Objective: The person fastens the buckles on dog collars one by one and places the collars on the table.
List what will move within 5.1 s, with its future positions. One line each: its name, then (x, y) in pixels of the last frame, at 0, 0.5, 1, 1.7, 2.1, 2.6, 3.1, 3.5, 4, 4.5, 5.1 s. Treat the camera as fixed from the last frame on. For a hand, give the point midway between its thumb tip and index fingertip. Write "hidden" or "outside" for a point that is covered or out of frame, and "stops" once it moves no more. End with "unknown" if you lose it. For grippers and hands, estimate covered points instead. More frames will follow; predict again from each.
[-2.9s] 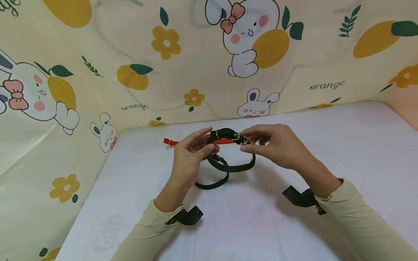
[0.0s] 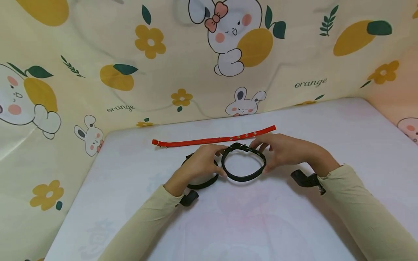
red dog collar: (214, 141) (214, 141) (214, 141) (214, 141) (215, 140) (215, 141) (215, 141) (215, 140) (217, 140) (219, 140) (221, 147)
left hand: (231, 162) (233, 164) (232, 164) (162, 133) (154, 141) (164, 144) (161, 142) (162, 142) (166, 141) (166, 129) (178, 122)
right hand: (260, 161) (260, 164) (260, 163) (278, 130) (274, 132) (274, 133) (274, 132) (273, 133) (273, 125) (273, 114) (267, 111)

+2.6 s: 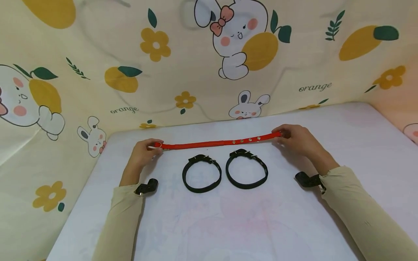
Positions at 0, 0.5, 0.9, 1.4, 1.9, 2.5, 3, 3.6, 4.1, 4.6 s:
red dog collar: (218, 144) (218, 143) (218, 143) (220, 143) (222, 143) (225, 150) (226, 156) (232, 155) (237, 152) (237, 154)
left hand: (167, 146) (164, 144) (165, 144) (169, 143) (170, 132) (182, 125) (193, 127) (209, 135) (221, 143) (226, 147)
right hand: (278, 137) (278, 136) (277, 136) (277, 128) (277, 117) (271, 115) (260, 122) (248, 133) (238, 144) (235, 148)

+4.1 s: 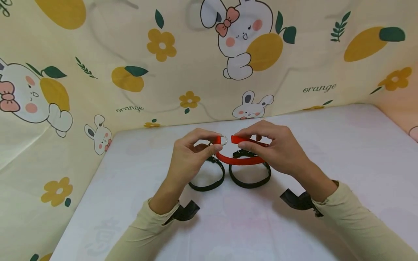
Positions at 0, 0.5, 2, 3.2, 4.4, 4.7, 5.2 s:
red dog collar: (240, 152) (241, 153) (240, 153) (234, 150) (236, 157) (236, 156) (231, 154)
right hand: (242, 143) (239, 147) (239, 145) (242, 142) (236, 151) (239, 147) (239, 144)

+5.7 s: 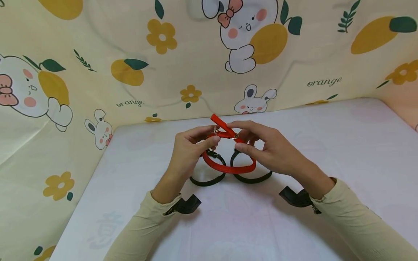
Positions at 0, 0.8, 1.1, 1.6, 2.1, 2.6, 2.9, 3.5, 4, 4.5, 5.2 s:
red dog collar: (229, 151) (229, 146) (230, 146) (236, 153) (237, 150) stops
left hand: (221, 132) (217, 130) (219, 130) (229, 137) (229, 139) (232, 139) (230, 137) (220, 131) (228, 135) stops

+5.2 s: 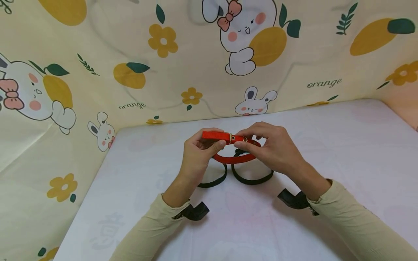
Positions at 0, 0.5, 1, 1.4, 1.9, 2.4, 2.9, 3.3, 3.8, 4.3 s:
red dog collar: (236, 149) (235, 150) (231, 147) (232, 150) (235, 149) (235, 149) (234, 147) (234, 145) (230, 144) (227, 142)
left hand: (227, 136) (226, 136) (219, 131) (223, 133) (230, 136) (231, 137) (229, 137) (220, 127) (211, 125) (207, 125)

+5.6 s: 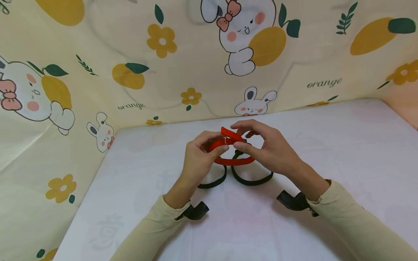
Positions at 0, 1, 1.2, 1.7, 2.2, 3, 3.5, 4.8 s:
red dog collar: (233, 149) (231, 148) (229, 147) (228, 147) (227, 148) (227, 147) (227, 148) (221, 137)
left hand: (231, 141) (233, 143) (232, 141) (232, 141) (233, 142) (231, 141) (226, 137) (204, 123)
right hand: (238, 137) (239, 138) (242, 138) (243, 141) (241, 145) (237, 139) (237, 144) (244, 137)

